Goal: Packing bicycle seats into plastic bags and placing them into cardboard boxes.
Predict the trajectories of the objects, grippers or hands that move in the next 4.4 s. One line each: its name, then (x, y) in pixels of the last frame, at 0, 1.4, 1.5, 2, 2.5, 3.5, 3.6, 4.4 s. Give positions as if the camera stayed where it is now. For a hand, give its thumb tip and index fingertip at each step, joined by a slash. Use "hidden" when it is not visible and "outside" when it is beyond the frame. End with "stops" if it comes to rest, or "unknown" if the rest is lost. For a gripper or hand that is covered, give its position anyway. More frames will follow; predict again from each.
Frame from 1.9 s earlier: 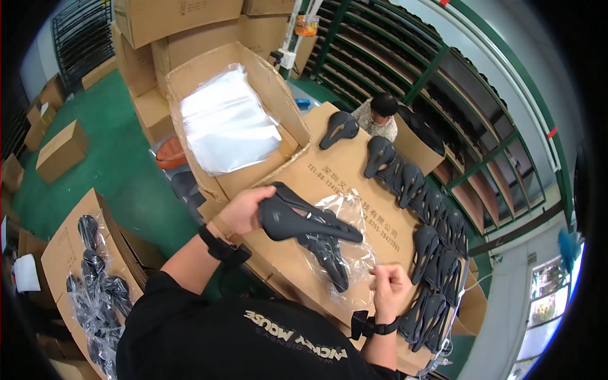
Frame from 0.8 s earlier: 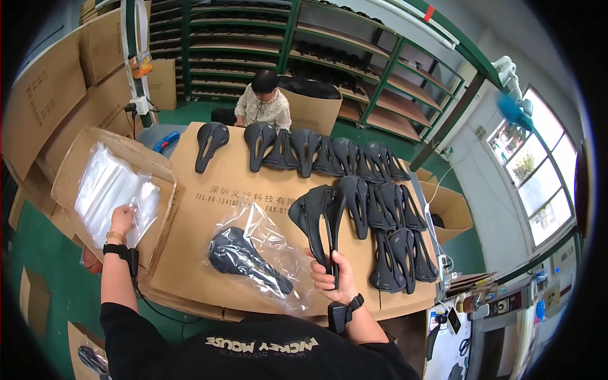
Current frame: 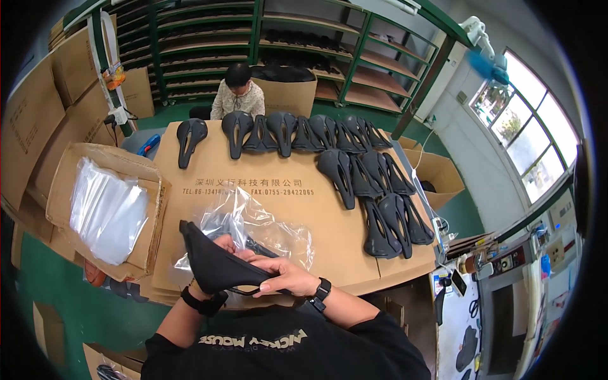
black bicycle seat: (220, 266) (293, 206) (294, 204) (261, 214) (256, 222) (248, 201) (248, 199) (255, 226)
clear plastic bag: (252, 228) (229, 236) (229, 236) (229, 236) (218, 232) (248, 207) (253, 206) (265, 224)
clear plastic bag: hidden (159, 251) (102, 234) (109, 194) (109, 194) (109, 194) (109, 194) (129, 190)
left hand: (246, 254)/(234, 255) (125, 215)/(123, 227) (85, 225)/(83, 240) (224, 246)/(215, 226) (247, 248)/(245, 240) (304, 280)/(308, 273) (319, 291)/(323, 283) (139, 233)/(141, 236)
right hand: (264, 289)/(244, 265) (321, 239)/(302, 229) (325, 240)/(304, 231) (298, 240)/(278, 232) (290, 249)/(275, 240) (286, 229)/(294, 210) (283, 224)/(293, 203) (210, 151)/(211, 152)

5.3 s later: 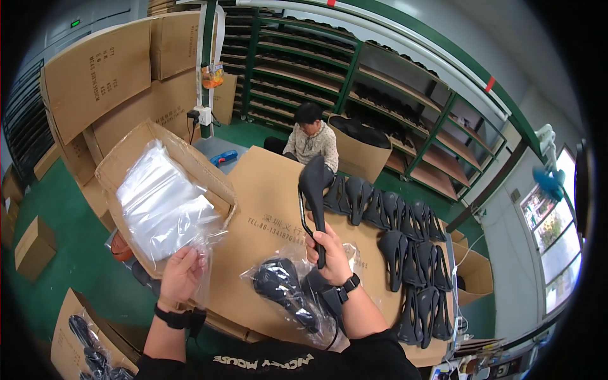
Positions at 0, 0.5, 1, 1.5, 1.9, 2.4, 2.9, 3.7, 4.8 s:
black bicycle seat: (313, 199) (275, 280) (280, 268) (311, 257) (311, 257) (311, 257) (311, 257) (311, 257) hidden
black bicycle seat: (316, 182) (316, 182) (316, 182) (316, 182) (316, 183) (312, 167) (314, 197) (264, 281) (293, 264)
clear plastic bag: (195, 237) (237, 274) (272, 276) (314, 250) stops
clear plastic bag: hidden hidden hidden (163, 199) (166, 201) (168, 196) (166, 206) (203, 279) (258, 265)
left hand: (193, 251)/(196, 249) (265, 285)/(271, 278) (287, 308)/(293, 305) (209, 224)/(208, 220) (183, 234)/(182, 235) (181, 226)/(176, 227) (164, 197)/(168, 199) (212, 238)/(219, 248) (266, 263)/(271, 259)
right hand: (315, 236)/(311, 221) (298, 320)/(284, 294) (304, 312)/(306, 286) (381, 249)/(382, 249) (308, 202)/(312, 210) (314, 193)/(308, 194) (328, 225)/(314, 221) (296, 316)/(279, 286) (307, 301)/(318, 274)

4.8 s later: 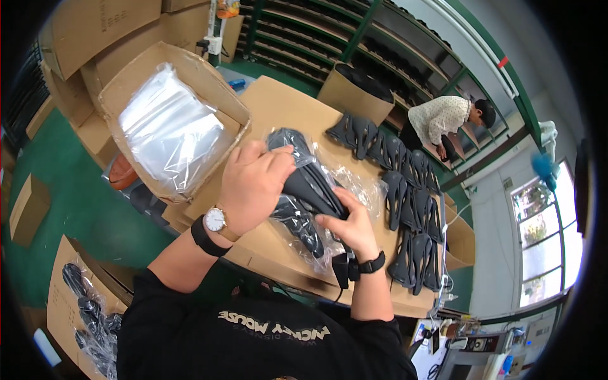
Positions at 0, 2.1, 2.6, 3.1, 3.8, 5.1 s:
black bicycle seat in plastic bag: (298, 224) (286, 219) hidden hidden hidden hidden
black bicycle seat: hidden (306, 211) (300, 194) (283, 203) (75, 354) hidden
black bicycle seat: (306, 180) (315, 199) (297, 204) (276, 216) (65, 353) hidden
clear plastic bag: hidden (311, 223) (302, 204) (282, 216) (82, 364) hidden
clear plastic bag: (353, 185) (331, 179) hidden hidden hidden hidden
clear plastic bag: (290, 157) (320, 213) (303, 209) (280, 222) (67, 354) hidden
left hand: (288, 168)/(293, 162) (308, 255)/(313, 257) (302, 253)/(304, 251) (292, 271)/(286, 240) (120, 365)/(104, 354) (113, 313)/(101, 296)
right hand: (318, 219)/(329, 194) (356, 202)/(358, 200) (303, 212)/(314, 208) (298, 239)/(296, 232) (97, 358)/(93, 349) (285, 282)/(275, 265)

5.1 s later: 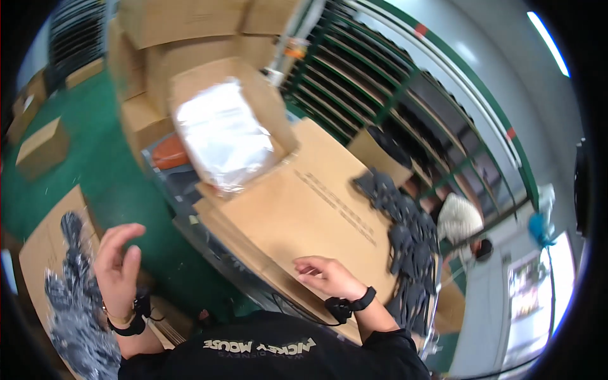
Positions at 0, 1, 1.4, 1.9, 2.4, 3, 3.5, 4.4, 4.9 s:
black bicycle seat: (399, 245) (394, 245) (348, 245) (346, 252) (346, 249) (341, 249) (356, 238) (323, 235) (323, 235)
black bicycle seat: hidden hidden (395, 299) (395, 299) (395, 299) (395, 299) (395, 299) (381, 299) (374, 298)
clear plastic bag: (224, 133) (224, 133) (216, 130) (224, 146) (224, 139) (269, 137) (324, 255) (353, 236) (353, 236)
clear plastic bag: hidden hidden hidden hidden hidden hidden hidden (273, 134) (224, 130)
left hand: (135, 257)/(131, 237) (410, 299)/(411, 292) (229, 162)/(230, 155) (233, 130)/(231, 130) (244, 178)/(235, 172) (286, 146)/(287, 148) (325, 227)/(330, 230) (311, 204)/(315, 198) (230, 164)/(223, 164)
right hand: (299, 283)/(294, 266) (381, 258)/(393, 253) (353, 280)/(356, 264) (347, 286)/(353, 270) (343, 281)/(352, 268) (341, 282)/(354, 270) (368, 271)/(360, 253) (392, 272)/(396, 271) (394, 300)/(397, 283)

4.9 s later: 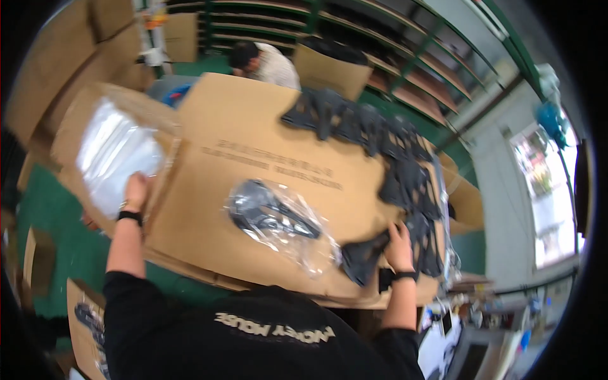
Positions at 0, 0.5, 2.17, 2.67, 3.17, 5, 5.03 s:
black bicycle seat: (366, 256) (357, 257) (360, 189) (313, 187) (284, 179) (301, 176) (301, 176)
clear plastic bag: (118, 157) (120, 158) (156, 167) (278, 217) (296, 184) (308, 184) (308, 184)
clear plastic bag: hidden hidden hidden (146, 162) (146, 162) (187, 196) (186, 200)
left hand: (150, 177)/(145, 180) (138, 176)/(132, 166) (167, 153)/(170, 157) (246, 190)/(251, 195) (295, 224)/(301, 220) (222, 221)/(215, 199) (225, 222)/(216, 204)
right hand: (395, 247)/(393, 224) (397, 250)/(400, 241) (359, 234)/(356, 229) (322, 238)/(316, 217) (299, 225)/(306, 206) (405, 254)/(407, 248) (407, 253)/(410, 246)

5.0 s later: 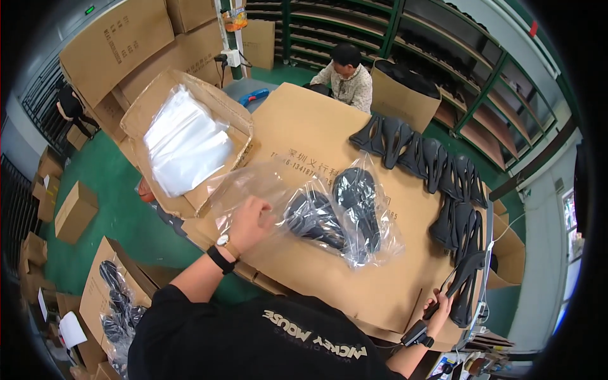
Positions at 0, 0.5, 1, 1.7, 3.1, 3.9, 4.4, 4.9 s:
black bicycle seat: (458, 276) (415, 229) (317, 261) (333, 266) (335, 221) (328, 222) stops
black bicycle seat: (394, 139) (394, 139) (394, 139) (394, 139) (407, 132) (317, 212) (268, 203) (265, 207)
clear plastic bag: (249, 198) (253, 204) (330, 255) (318, 211) (338, 216) (339, 224) stops
left hand: (278, 227)/(275, 208) (281, 230)/(281, 226) (310, 276)/(318, 265) (270, 175)/(276, 184) (332, 244)/(340, 213) (306, 198)/(297, 192) (261, 273)/(258, 239) (241, 257)/(226, 225)
right hand: (441, 294)/(446, 288) (401, 274)/(418, 256) (332, 299)/(328, 252) (365, 292)/(353, 258) (404, 170)/(399, 168) (326, 261)/(317, 252) (287, 254)/(284, 235) (290, 260)/(282, 242)

